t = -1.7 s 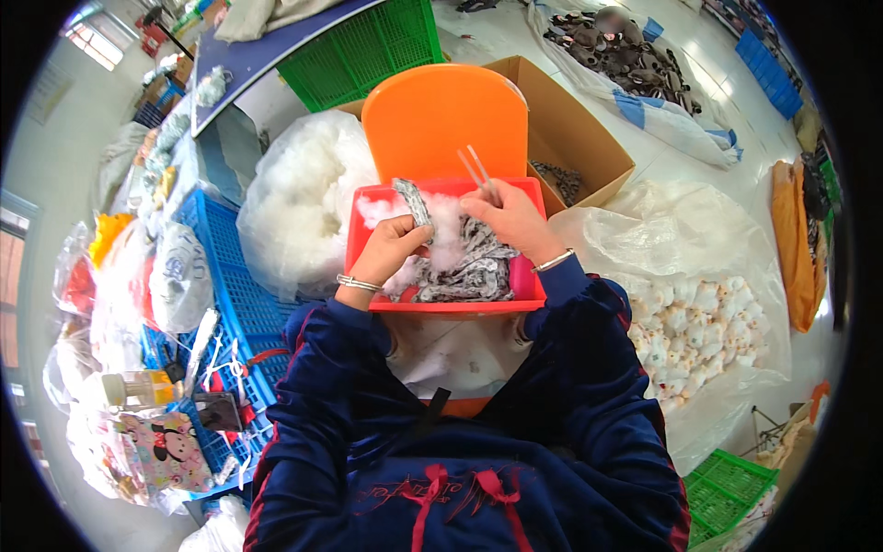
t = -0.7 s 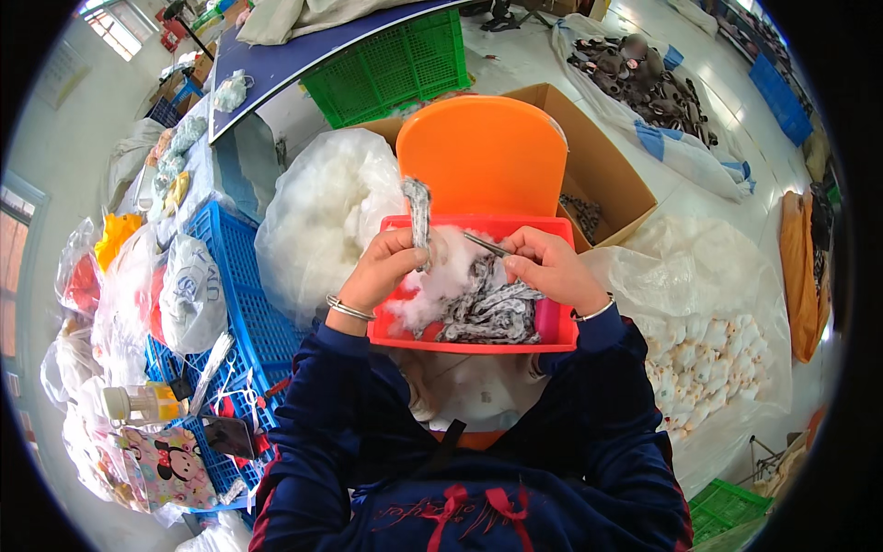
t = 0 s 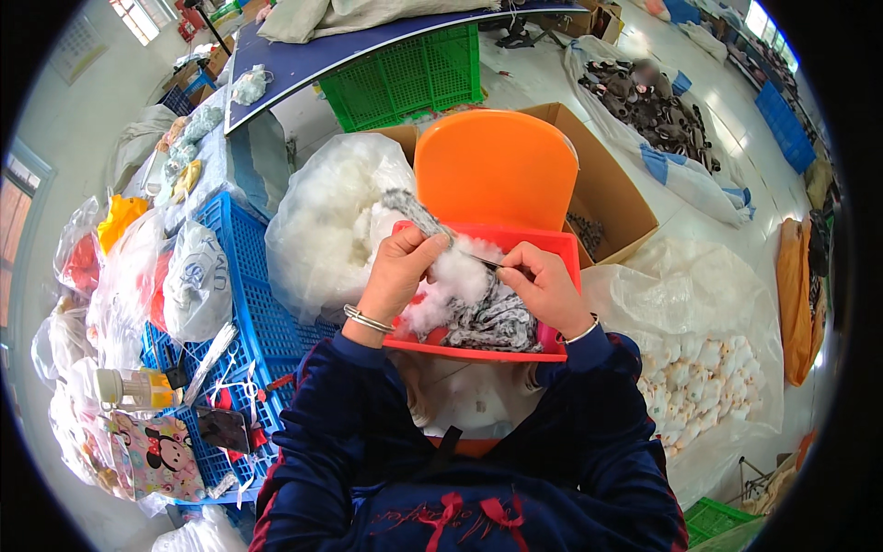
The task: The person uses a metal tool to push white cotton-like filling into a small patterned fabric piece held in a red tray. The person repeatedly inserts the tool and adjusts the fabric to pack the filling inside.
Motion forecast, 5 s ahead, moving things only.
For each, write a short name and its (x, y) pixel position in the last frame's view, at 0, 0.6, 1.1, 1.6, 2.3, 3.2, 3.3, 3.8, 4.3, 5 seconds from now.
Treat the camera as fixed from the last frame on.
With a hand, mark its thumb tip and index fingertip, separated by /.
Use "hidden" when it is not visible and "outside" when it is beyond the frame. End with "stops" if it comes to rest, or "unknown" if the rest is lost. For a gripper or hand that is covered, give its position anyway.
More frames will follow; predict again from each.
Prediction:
metal tweezers: (490, 264) (502, 265) (510, 241) (490, 258) (494, 268) (491, 267) (509, 257) (510, 224) (548, 206) (664, 174)
grey patterned fabric piece: (418, 215) (434, 231) (408, 220) (411, 218) (434, 234) (432, 234) (419, 224) (489, 266) (511, 247) (619, 188)
clump of white cotton filling: (457, 275) (477, 272) (463, 257) (464, 256) (469, 265) (450, 279) (436, 253) stops
left hand: (438, 239)/(445, 246) (462, 250)/(464, 265) (440, 237)/(443, 249) (437, 231)/(440, 256) (447, 238)/(448, 260) (451, 238)/(454, 251) (431, 225)/(439, 237) (489, 280)/(493, 302) (495, 268)/(512, 265) (473, 264)/(480, 278)
right hand: (502, 274)/(510, 274) (502, 272)/(504, 268) (522, 264)/(526, 251) (501, 269)/(505, 260) (492, 274)/(498, 268) (490, 283)/(501, 279) (507, 279)/(520, 275) (504, 252)/(500, 255) (530, 233)/(527, 238) (647, 180)/(649, 177)

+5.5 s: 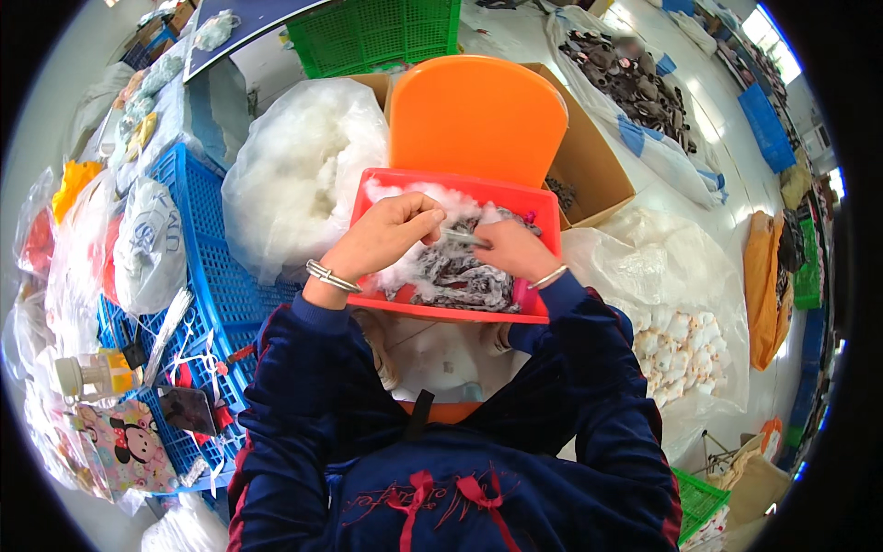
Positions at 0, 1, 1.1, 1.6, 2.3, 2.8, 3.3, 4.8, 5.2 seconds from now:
metal tweezers: (472, 241) (488, 197) (479, 203) (489, 215) (484, 219) (483, 224) (482, 225) (460, 213) (471, 211)
grey patterned fabric piece: hidden (462, 202) (459, 211) (408, 175) (413, 173) (420, 167) (428, 178) (401, 159) (416, 167)
left hand: (440, 217)/(443, 225) (475, 246)/(464, 262) (483, 253)/(472, 267) (443, 206)/(444, 228) (444, 213)/(443, 228) (444, 213)/(443, 225) (450, 212)/(438, 232) (439, 192)/(448, 211) (454, 193)/(451, 219)
right hand: (479, 254)/(485, 246) (484, 230)/(486, 232) (477, 231)/(478, 235) (512, 227)/(507, 225) (508, 230)/(512, 231) (507, 234)/(513, 234) (505, 236)/(510, 236) (473, 229)/(475, 232) (485, 225)/(486, 226)

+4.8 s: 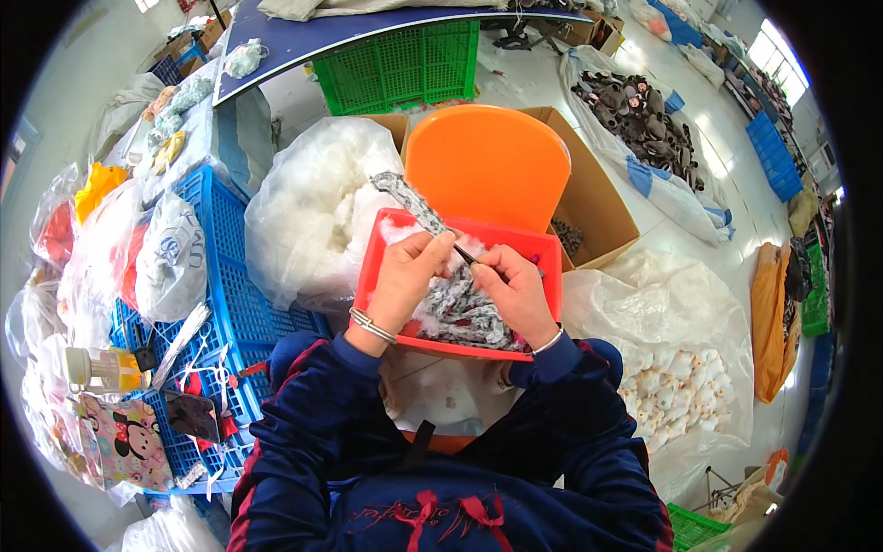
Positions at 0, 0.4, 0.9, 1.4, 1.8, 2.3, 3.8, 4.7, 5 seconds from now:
metal tweezers: (465, 255) (475, 253) (527, 268) (505, 256) (514, 246) (501, 259) (485, 257) stops
grey patterned fabric piece: (413, 203) (426, 211) (375, 182) (431, 206) (453, 215) (429, 204) (409, 205) (445, 235) (455, 244)
clump of white cotton filling: (397, 233) (397, 233) (397, 233) (471, 254) (478, 250) (475, 246) (461, 248) (408, 233) (408, 233)
left hand: (446, 235)/(454, 253) (459, 237)/(457, 261) (401, 201)/(419, 209) (447, 238)/(454, 249) (461, 251)/(474, 254) (447, 235)/(452, 245) (436, 228)/(441, 244) (459, 245)/(462, 262) (466, 249)/(469, 262)
right hand: (476, 270)/(479, 273) (488, 267)/(489, 267) (533, 275)/(539, 269) (527, 268)/(531, 269) (531, 266)/(534, 259) (519, 270)/(525, 267) (497, 269)/(507, 268) (482, 269)/(488, 272) (483, 271)/(489, 274)

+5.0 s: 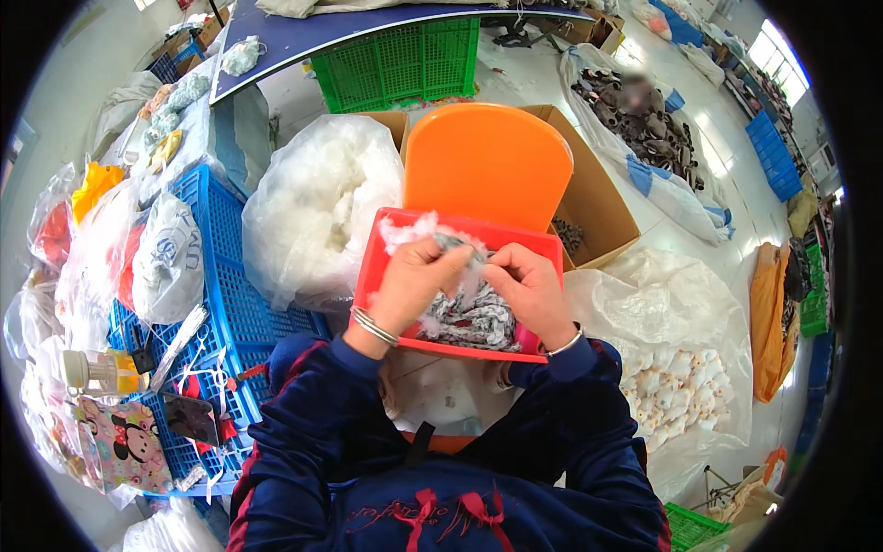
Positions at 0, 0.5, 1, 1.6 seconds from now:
metal tweezers: (486, 262) (551, 226) (525, 228) (573, 203)
grey patterned fabric piece: (455, 244) (449, 247) (488, 267) (511, 251)
left hand: (467, 249)/(470, 262) (463, 255)/(470, 263) (483, 273)/(488, 301) (487, 285)/(492, 306)
right hand: (484, 271)/(490, 274) (524, 256)/(524, 263) (499, 252)/(494, 255) (541, 223)/(537, 229)

